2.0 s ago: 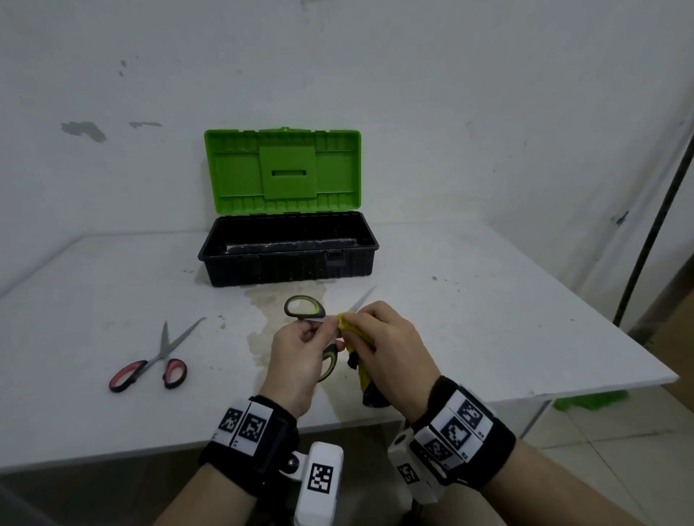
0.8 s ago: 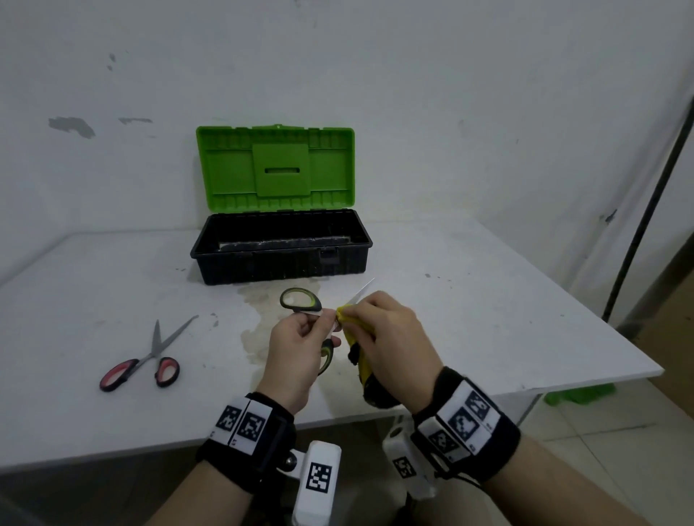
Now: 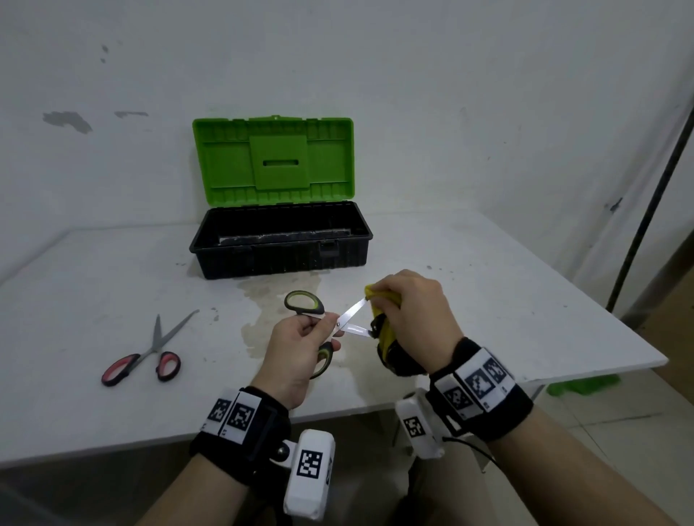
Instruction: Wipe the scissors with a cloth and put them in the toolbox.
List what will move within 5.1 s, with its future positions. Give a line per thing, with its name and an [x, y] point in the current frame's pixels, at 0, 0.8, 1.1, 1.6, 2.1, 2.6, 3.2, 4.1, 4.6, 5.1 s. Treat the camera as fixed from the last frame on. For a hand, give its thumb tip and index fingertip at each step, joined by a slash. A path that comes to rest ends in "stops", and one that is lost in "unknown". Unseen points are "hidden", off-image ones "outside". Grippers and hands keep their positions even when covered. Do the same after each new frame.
green-handled scissors: [337, 325] [314, 330] [316, 323] [318, 325] [328, 329] [336, 326] [339, 324] [349, 338] stops
yellow and black cloth: [388, 336] [348, 368] [349, 373] [352, 376] [362, 371] [398, 335] [410, 324] [379, 363] stops
left hand: [330, 314]/[338, 320] [292, 301]/[312, 324] [302, 301]/[319, 324] [298, 299]/[316, 318] [295, 299]/[315, 318] [330, 318]/[328, 309] [335, 324]/[326, 318] [342, 334]/[345, 340] stops
right hand: [376, 293]/[368, 293] [324, 327]/[322, 330] [323, 335]/[314, 337] [328, 341]/[320, 340] [341, 331]/[334, 329] [386, 296]/[381, 289] [396, 287]/[394, 277] [360, 333]/[352, 321] [356, 337]/[349, 327] [363, 329]/[356, 321]

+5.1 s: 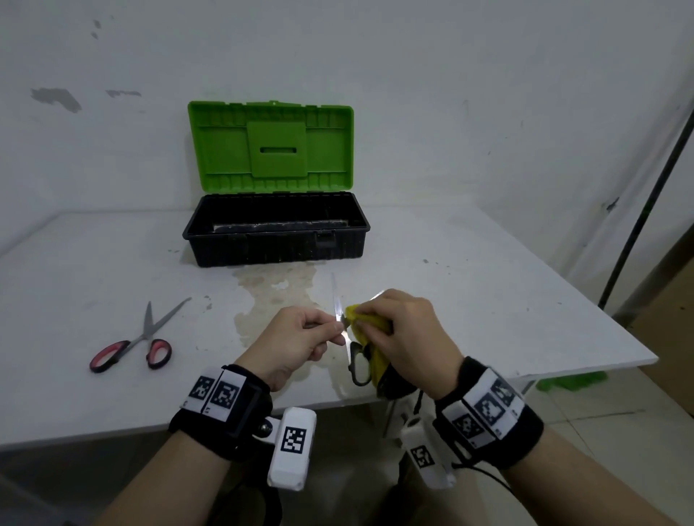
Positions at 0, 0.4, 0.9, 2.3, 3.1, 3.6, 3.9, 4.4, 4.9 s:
green-handled scissors: [344, 329] [342, 330] [342, 331] [332, 322] [336, 346] [339, 332] [339, 333] [336, 329] [335, 340]
yellow and black cloth: [378, 356] [400, 327] [399, 333] [415, 332] [366, 355] [377, 342] [375, 319] [371, 332] [370, 344]
left hand: [336, 327]/[341, 332] [335, 329]/[339, 334] [335, 330]/[339, 336] [328, 330]/[326, 326] [331, 340]/[331, 339] [332, 331]/[336, 329] [334, 333]/[336, 330] [332, 328]/[333, 324] [332, 336]/[334, 332]
right hand: [358, 321]/[352, 313] [390, 290]/[388, 287] [387, 296]/[386, 293] [411, 276]/[401, 284] [341, 335]/[331, 324] [350, 313]/[343, 305] [357, 288]/[351, 288] [355, 299]/[347, 295] [349, 312]/[342, 307]

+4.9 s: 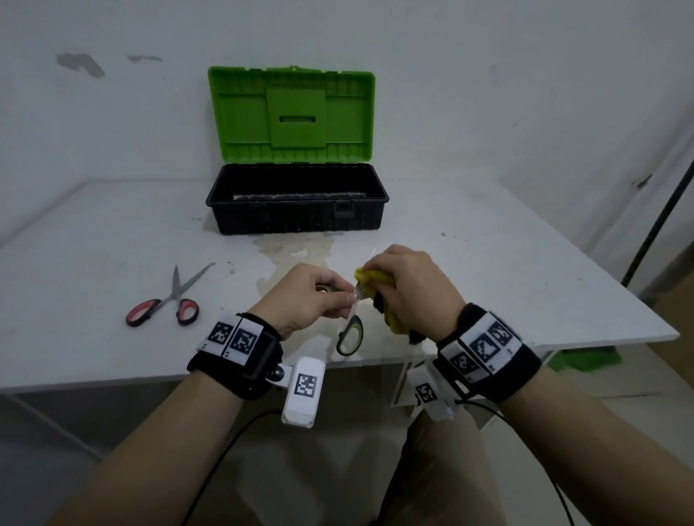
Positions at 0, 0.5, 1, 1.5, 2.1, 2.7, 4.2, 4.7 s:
green-handled scissors: [355, 303] [358, 298] [355, 314] [359, 292] [356, 285] [352, 279] [362, 249] [349, 226]
yellow and black cloth: [388, 307] [388, 318] [384, 324] [397, 325] [398, 330] [436, 285] [449, 279] [449, 279]
left hand: [351, 299]/[353, 295] [342, 277]/[355, 288] [339, 270]/[335, 294] [340, 265]/[336, 288] [339, 261]/[338, 282] [343, 275]/[344, 287] [352, 274]/[355, 273] [341, 253]/[344, 254]
right hand: [369, 275]/[361, 271] [364, 281]/[361, 279] [358, 298]/[349, 292] [373, 303]/[361, 296] [374, 303]/[366, 297] [429, 257]/[428, 256] [372, 266]/[369, 270] [348, 253]/[362, 250]

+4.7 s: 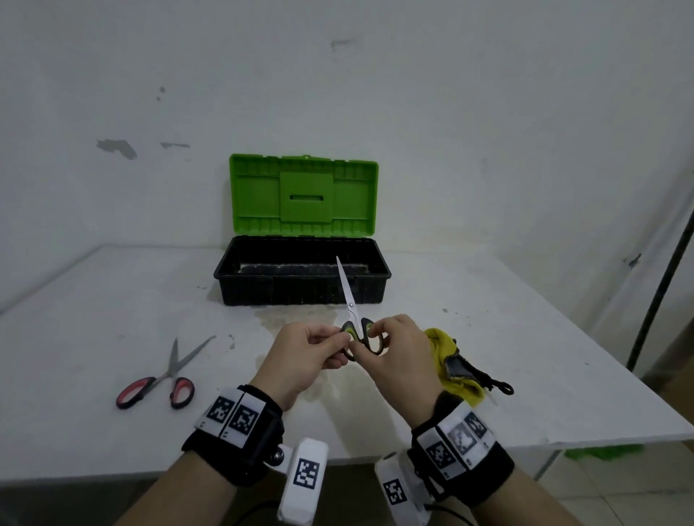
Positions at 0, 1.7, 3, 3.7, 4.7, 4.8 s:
red-handled scissors: [170, 373] [170, 373] [175, 371] [199, 346] [353, 368] [355, 369]
yellow and black cloth: [454, 368] hidden [430, 352] [423, 351] [396, 389] [396, 388]
left hand: [345, 337]/[348, 338] [220, 269]/[223, 265] [157, 374]/[145, 387] [186, 354]/[187, 355] [354, 367]/[345, 382] [356, 368]/[348, 382]
right hand: [352, 338]/[366, 335] [283, 268]/[296, 270] [441, 346]/[448, 354] [417, 317]/[423, 320] [383, 365]/[379, 357] [378, 364]/[375, 361]

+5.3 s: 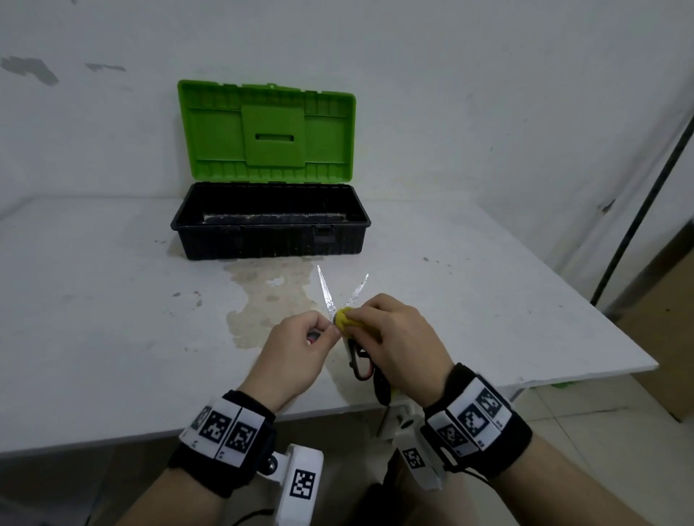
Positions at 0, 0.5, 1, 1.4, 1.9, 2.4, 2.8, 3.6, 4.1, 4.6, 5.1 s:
red-handled scissors: [337, 322] [336, 320] [339, 318] [340, 327] [341, 327] [339, 327] [336, 332] [336, 322] [330, 316] [312, 307] [305, 307]
yellow and black cloth: [374, 358] [374, 359] [379, 345] [392, 317] [373, 355] [372, 362] [390, 327] [385, 336] [376, 336] [371, 336] [352, 346]
left hand: [339, 323]/[334, 339] [337, 320]/[333, 337] [339, 316]/[333, 334] [342, 326]/[331, 344] [343, 327]/[333, 341] [342, 327]/[332, 341] [340, 333]/[332, 346] [326, 330]/[329, 323] [327, 319]/[322, 309] [307, 298]/[316, 298] [316, 300]/[318, 303]
right hand: [345, 324]/[340, 318] [343, 318]/[341, 314] [353, 297]/[352, 300] [377, 269]/[380, 282] [351, 308]/[352, 312] [345, 320]/[347, 323] [378, 281]/[378, 293] [369, 289]/[369, 296] [359, 291]/[359, 294] [353, 294]/[353, 295] [328, 307]/[330, 306]

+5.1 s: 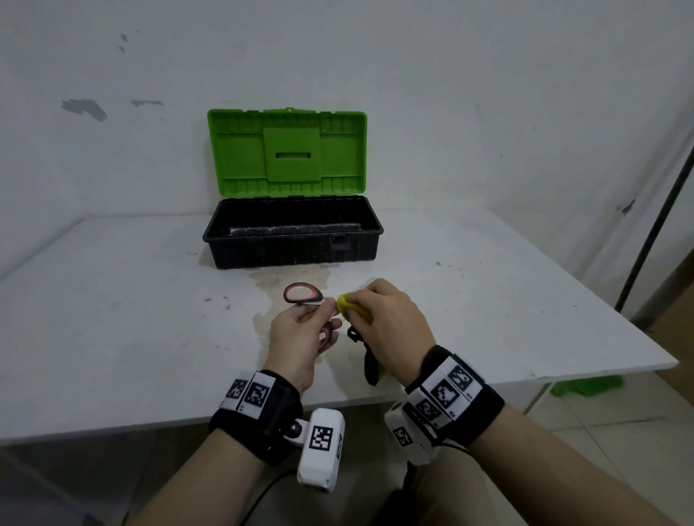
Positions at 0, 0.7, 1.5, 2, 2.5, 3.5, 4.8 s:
red-handled scissors: [323, 308] [326, 301] [332, 301] [330, 302] [328, 304] [323, 315] [334, 319]
yellow and black cloth: [365, 341] [362, 340] [370, 330] [367, 341] [408, 307] [354, 352] [367, 338]
left hand: [332, 300]/[335, 303] [330, 294]/[336, 300] [333, 294]/[337, 299] [334, 296]/[339, 302] [324, 294]/[330, 305] [304, 286]/[325, 314] [311, 290]/[325, 315]
right hand: [343, 305]/[345, 305] [342, 301]/[347, 303] [356, 284]/[360, 290] [348, 300]/[352, 303] [400, 265]/[399, 275] [332, 313]/[335, 313] [350, 300]/[353, 301]

